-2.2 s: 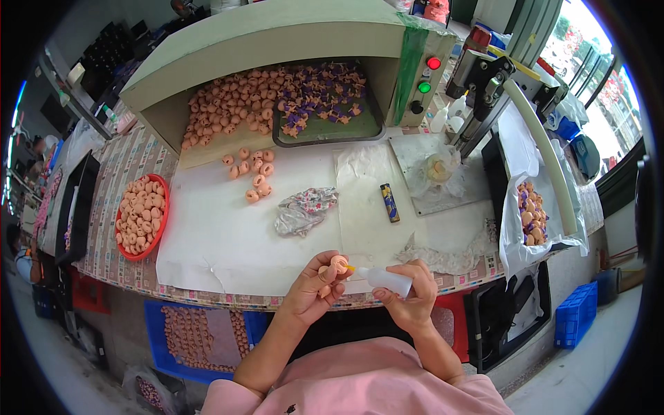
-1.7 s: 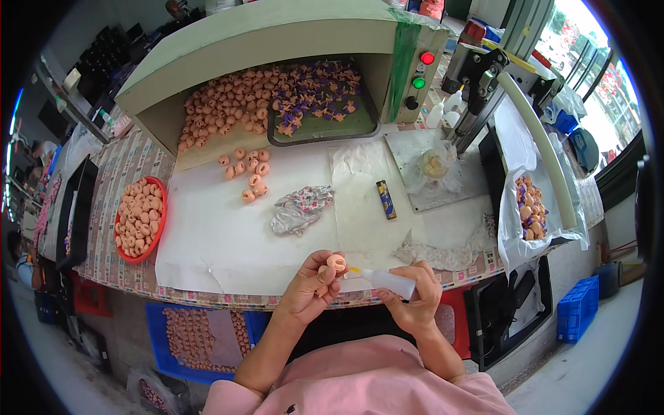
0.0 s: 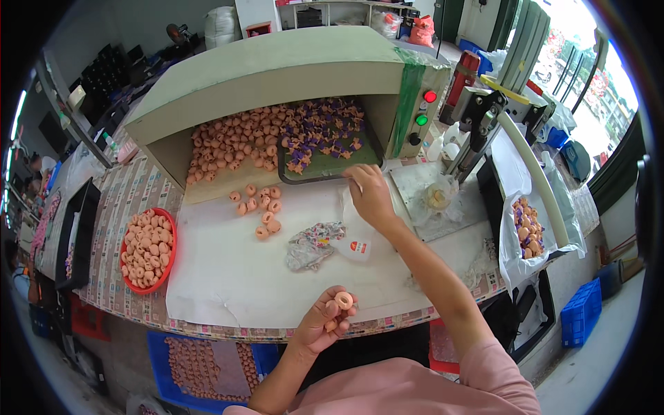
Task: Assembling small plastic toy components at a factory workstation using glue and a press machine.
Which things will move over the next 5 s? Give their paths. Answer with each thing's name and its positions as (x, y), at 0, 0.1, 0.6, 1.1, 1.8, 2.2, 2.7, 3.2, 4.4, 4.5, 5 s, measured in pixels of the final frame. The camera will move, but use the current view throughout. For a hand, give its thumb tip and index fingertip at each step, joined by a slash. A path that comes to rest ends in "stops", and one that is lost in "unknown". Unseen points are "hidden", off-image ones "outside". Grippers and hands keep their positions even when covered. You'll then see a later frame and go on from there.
cream press lever: (536, 171) (536, 171) (536, 171) (536, 171) (536, 171) (535, 107) (470, 66) (470, 66) (470, 66) (476, 67) (547, 175)
peach doll head: (343, 301) (346, 301) (346, 297) (358, 295) (374, 304) (374, 306) (356, 295) (364, 270) (442, 205) (445, 205) (436, 198)
purple doll body: hidden hidden (347, 156) (372, 295) (394, 302) (393, 297) (368, 288) (394, 261) (464, 199) (467, 200) hidden
peach doll head: hidden hidden hidden (341, 306) (361, 308) (373, 310) (356, 304) (381, 276) hidden hidden (427, 214)
peach doll head: (331, 325) (330, 326) (324, 326) (345, 326) hidden hidden hidden hidden hidden hidden hidden
assembled peach and purple doll: (438, 196) (438, 196) (438, 196) (438, 196) (438, 196) (438, 196) (447, 199) (541, 231) hidden hidden hidden
left hand: (330, 304)/(340, 290) (330, 304)/(340, 292) (325, 304)/(337, 291) (350, 303)/(356, 288) (378, 308)/(379, 300) (384, 308)/(386, 302) (371, 302)/(373, 289) (400, 271)/(398, 261) (466, 207)/(459, 201) (465, 208)/(460, 201) (443, 221)/(435, 210)
right hand: (350, 188)/(346, 178) (350, 155)/(345, 147) (346, 165)/(343, 157) (374, 301)/(369, 285) (396, 311)/(390, 296) (535, 103)/(535, 85) (459, 211)/(463, 197) (546, 233)/(555, 223) (517, 89)/(526, 71) (503, 77)/(505, 62) (588, 212)/(574, 190)

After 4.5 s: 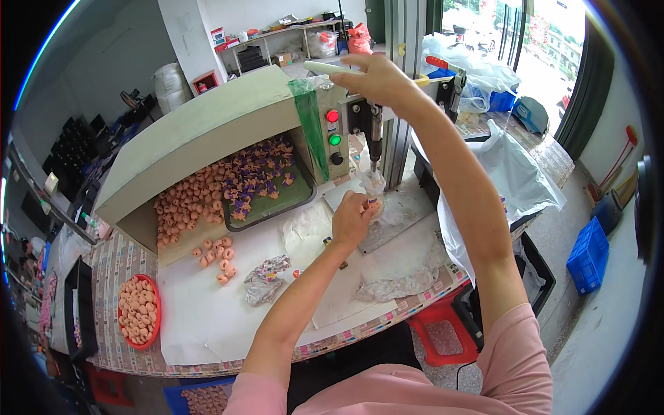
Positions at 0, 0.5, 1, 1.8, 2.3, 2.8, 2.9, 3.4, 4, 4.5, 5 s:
white glue bottle with yellow tip: (293, 275) (293, 275) (293, 275) (339, 314) (336, 314) (341, 317) (342, 319) (343, 322) (309, 288) (284, 270) (284, 270)
cream press lever: (337, 71) (430, 148) stops
peach doll head: hidden (326, 228) (273, 315) (271, 321) (274, 318) (274, 320) (275, 320) (277, 321) (276, 321) (259, 325) (252, 324)
peach doll head: hidden hidden (266, 343) (266, 349) (268, 346) (269, 347) (270, 347) (270, 348) (271, 348) (251, 349) (248, 350)
left hand: (372, 210)/(364, 205) (343, 231)/(335, 222) (267, 317)/(275, 303) (267, 327)/(269, 313) (271, 325)/(272, 312) (275, 328)/(271, 315) (277, 329)/(271, 315) (280, 330)/(274, 315) (276, 331)/(272, 315) (257, 334)/(256, 319) (248, 332)/(254, 317)
right hand: (330, 75)/(344, 55) (455, 175)/(434, 156) (293, 282)/(288, 261) (296, 328)/(306, 309) (297, 326)/(306, 309) (301, 328)/(312, 312) (300, 330)/(313, 314) (305, 331)/(313, 316) (284, 297)/(288, 281) (247, 214)/(245, 210) (239, 216)/(236, 208)

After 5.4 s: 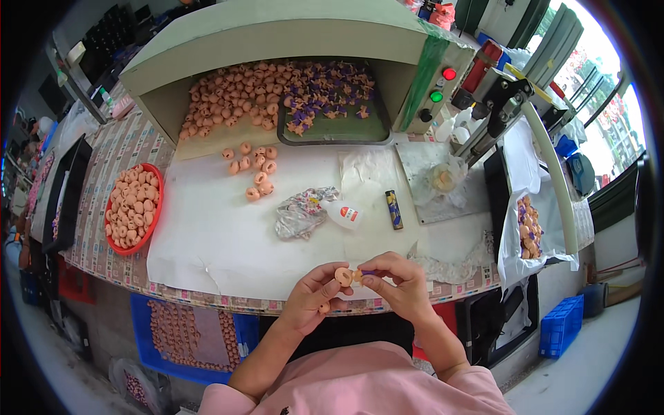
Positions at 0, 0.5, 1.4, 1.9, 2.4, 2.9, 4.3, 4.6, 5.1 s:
peach doll head: (343, 276) (357, 294) (377, 307) (376, 301) (368, 298) (347, 293) (365, 307) (370, 300) (363, 295)
purple doll body: (363, 274) (377, 292) (398, 309) (400, 303) (391, 301) (367, 301) (386, 310) (391, 300) (391, 292)
left hand: (336, 284)/(345, 267) (360, 298)/(365, 285) (384, 311)/(388, 302) (388, 306)/(390, 294) (383, 311)/(381, 292) (359, 308)/(357, 297) (380, 316)/(381, 302) (389, 308)/(388, 296) (384, 303)/(384, 293)
right hand: (365, 278)/(364, 264) (379, 298)/(379, 284) (397, 317)/(402, 304) (399, 310)/(404, 298) (388, 306)/(388, 293) (367, 302)/(366, 293) (386, 313)/(389, 305) (392, 304)/(394, 295) (519, 219)/(525, 202)

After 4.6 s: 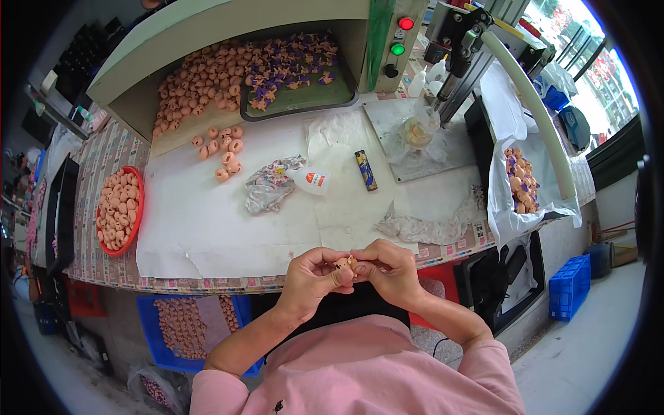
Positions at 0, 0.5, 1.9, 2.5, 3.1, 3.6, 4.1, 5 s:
white glue bottle with yellow tip: (310, 181) (310, 181) (310, 181) (310, 181) (310, 181) (310, 181) (310, 181) (378, 252)
cream press lever: (538, 106) (538, 106) (538, 106) (538, 106) outside (558, 120) (538, 106) (538, 106)
peach doll head: (416, 133) (416, 133) (532, 194) hidden hidden hidden hidden hidden
peach doll head: (343, 266) (332, 260) (358, 177) (422, 135) (425, 138) (418, 132) stops
purple doll body: (353, 262) (350, 253) (384, 165) (441, 124) (445, 131) hidden hidden hidden
peach doll head: hidden hidden hidden hidden hidden hidden (321, 249) (303, 240)
left hand: (350, 271)/(350, 258) (341, 265)/(344, 254) (396, 182)/(393, 171) (450, 136)/(440, 134) (452, 146)/(442, 139) (427, 145)/(421, 133) (306, 245)/(321, 234) (290, 242)/(304, 229)
right hand: (356, 267)/(356, 256) (492, 149)/(496, 127) (536, 199)/(542, 182) (544, 161)/(549, 147) (511, 4)/outside (599, 170)/(580, 147) (335, 194)/(335, 169) (349, 266)/(368, 242)

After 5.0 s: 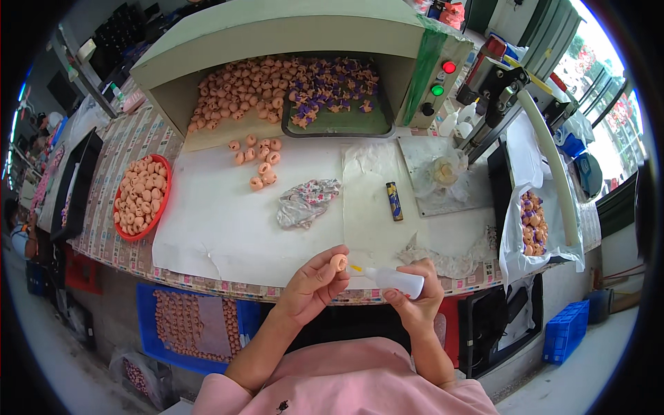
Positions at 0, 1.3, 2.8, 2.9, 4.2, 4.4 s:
white glue bottle with yellow tip: (398, 281) (395, 285) (350, 218) (349, 215) (344, 210) (344, 210)
peach doll head: (339, 262) (343, 263) (330, 265) (328, 265) (323, 255) (335, 260)
purple doll body: hidden hidden hidden hidden (350, 234) (354, 257)
left hand: (328, 263)/(340, 253) (334, 265)/(343, 252) (314, 262)/(334, 255) (313, 262)/(334, 255) (312, 259)/(328, 244) (327, 264)/(339, 249)
right hand: (381, 290)/(399, 271) (383, 288)/(400, 273) (345, 225)/(355, 207) (342, 222)/(351, 203) (349, 241)/(346, 223) (356, 264)/(353, 246)

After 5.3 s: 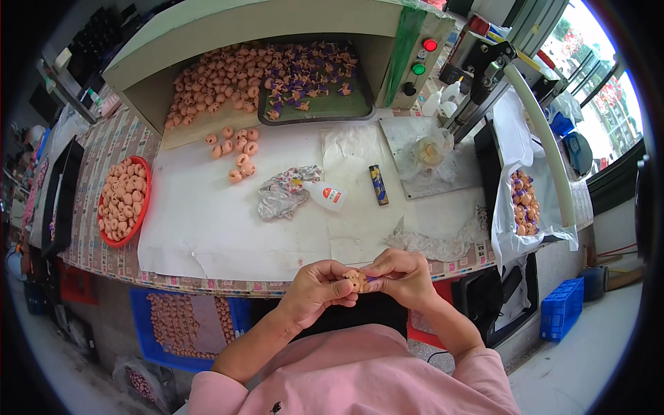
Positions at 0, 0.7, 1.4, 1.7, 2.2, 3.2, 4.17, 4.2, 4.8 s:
white glue bottle with yellow tip: (327, 195) (327, 195) (327, 195) (327, 195) (327, 195) (327, 195) (327, 195) (327, 195) (334, 210)
cream press lever: (547, 138) (561, 65) (544, 140) stops
peach doll head: (354, 280) (360, 274) (352, 275) (372, 230) (447, 157) (436, 153) stops
purple doll body: (370, 278) (372, 264) (359, 262) (378, 216) (446, 150) hidden hidden hidden hidden
handful of peach doll heads: hidden hidden hidden hidden hidden (240, 149) (225, 170) (226, 174) (268, 260)
left hand: (349, 283)/(355, 276) (355, 274)/(363, 266) (348, 275)/(357, 264) (379, 231)/(382, 222) (453, 158)/(445, 146) (380, 167)/(382, 131) (239, 173)/(233, 157) (237, 174)/(232, 160) (262, 238)/(272, 220)
right hand: (367, 288)/(367, 275) (559, 57)/(560, 38) (461, 169)/(460, 159) (548, 194)/(552, 185) (528, 206)/(530, 195) (558, 222)/(566, 189) (408, 263)/(404, 257) (404, 258)/(400, 253) (333, 223)/(338, 199)

